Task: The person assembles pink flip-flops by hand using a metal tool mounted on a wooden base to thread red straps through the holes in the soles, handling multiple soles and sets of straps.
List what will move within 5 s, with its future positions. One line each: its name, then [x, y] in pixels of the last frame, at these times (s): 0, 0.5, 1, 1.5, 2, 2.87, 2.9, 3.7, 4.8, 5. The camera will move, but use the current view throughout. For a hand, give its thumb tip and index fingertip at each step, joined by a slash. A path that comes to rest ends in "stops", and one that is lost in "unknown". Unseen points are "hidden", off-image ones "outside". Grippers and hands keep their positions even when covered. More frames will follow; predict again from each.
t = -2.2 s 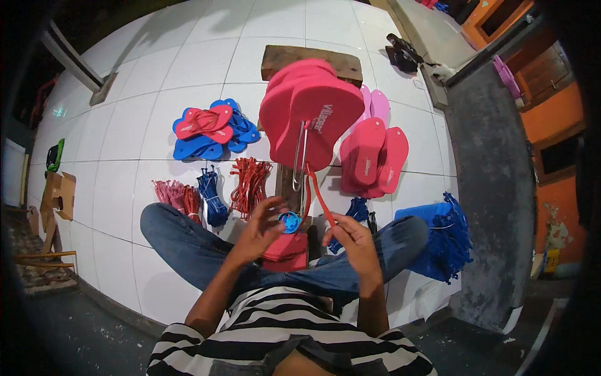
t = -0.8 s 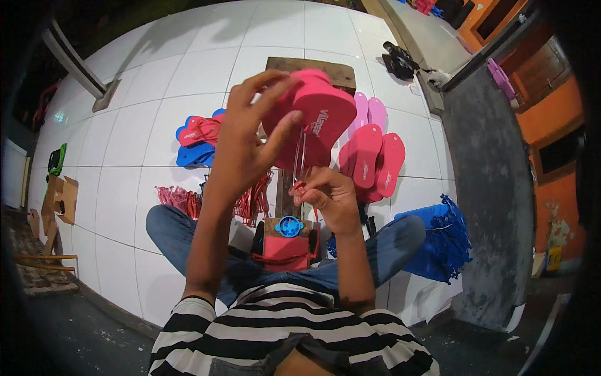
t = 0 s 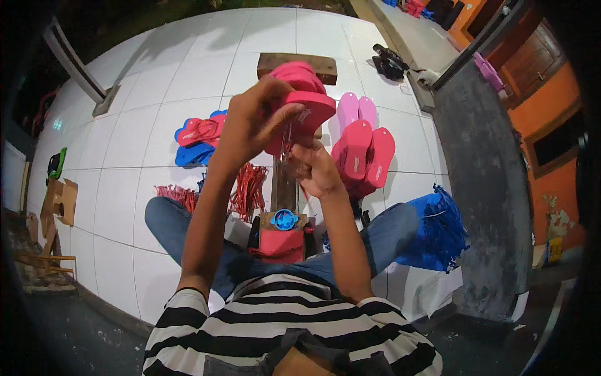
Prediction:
pink flip-flop sole: [302, 118] [305, 134] [302, 135] [296, 188] [302, 172] [278, 221] [277, 222] [271, 196] [269, 189] [270, 189]
red flip-flop strap: [302, 183] [298, 174] [300, 192] [280, 228] [290, 223] [262, 244] [261, 245] hidden hidden [254, 212]
left hand: [293, 112]/[287, 96] [294, 114]/[304, 108] [294, 106]/[307, 110] [300, 164]/[298, 159] [302, 166]/[302, 158] [277, 190]/[275, 195] [276, 192]/[271, 195] [270, 192]/[251, 188] [277, 180]/[258, 167] [275, 182]/[254, 167]
right hand: [294, 148]/[288, 139] [314, 137]/[329, 101] [296, 128]/[299, 109] [295, 177]/[298, 155] [301, 162]/[308, 142] [277, 220]/[284, 218] [277, 224]/[283, 222] [291, 187]/[302, 171] [287, 187]/[299, 176] [286, 182]/[298, 173]

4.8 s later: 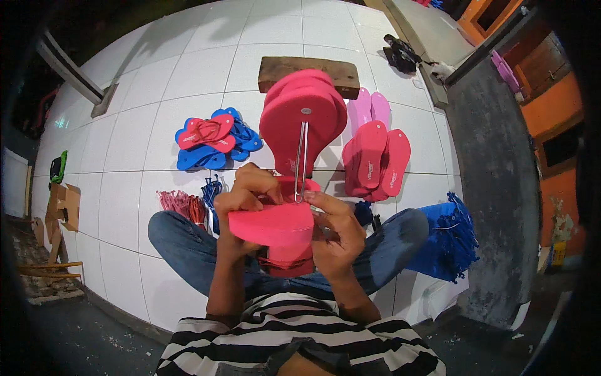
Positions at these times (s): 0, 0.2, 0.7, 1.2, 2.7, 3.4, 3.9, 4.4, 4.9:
pink flip-flop sole: [280, 218] [281, 216] [289, 177] [287, 123] [290, 133] [290, 133] [288, 134] [285, 150] [291, 195]
red flip-flop strap: hidden [265, 252] [273, 246] hidden [329, 205] [288, 188] [283, 188] [290, 204] hidden
left hand: [290, 221]/[267, 203] [287, 220]/[262, 201] [305, 185]/[256, 137] [287, 122]/[229, 86] [314, 208]/[333, 186] [261, 129]/[254, 106] [284, 127]/[273, 107] [282, 138]/[275, 121] [291, 196]/[279, 175]
right hand: [300, 218]/[314, 208] [299, 213]/[313, 206] [307, 207]/[320, 201] [317, 143]/[313, 145] [349, 211]/[343, 200] [322, 193]/[306, 199] [310, 175]/[311, 190] [323, 178]/[318, 153] [331, 186]/[309, 167]

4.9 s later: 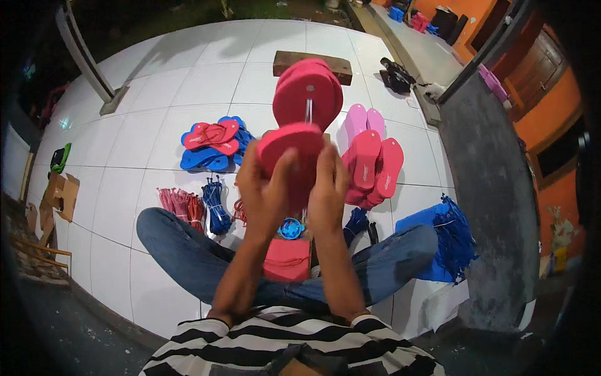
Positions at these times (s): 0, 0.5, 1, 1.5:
pink flip-flop sole: [293, 167] [290, 257] [272, 232] [308, 226]
left hand: [293, 160]/[283, 143] [296, 278]/[288, 271] [279, 221]/[266, 204] [278, 197]/[283, 201]
right hand: [331, 154]/[310, 143] [300, 262]/[307, 236] [290, 240]/[292, 218] [331, 231]/[324, 232]

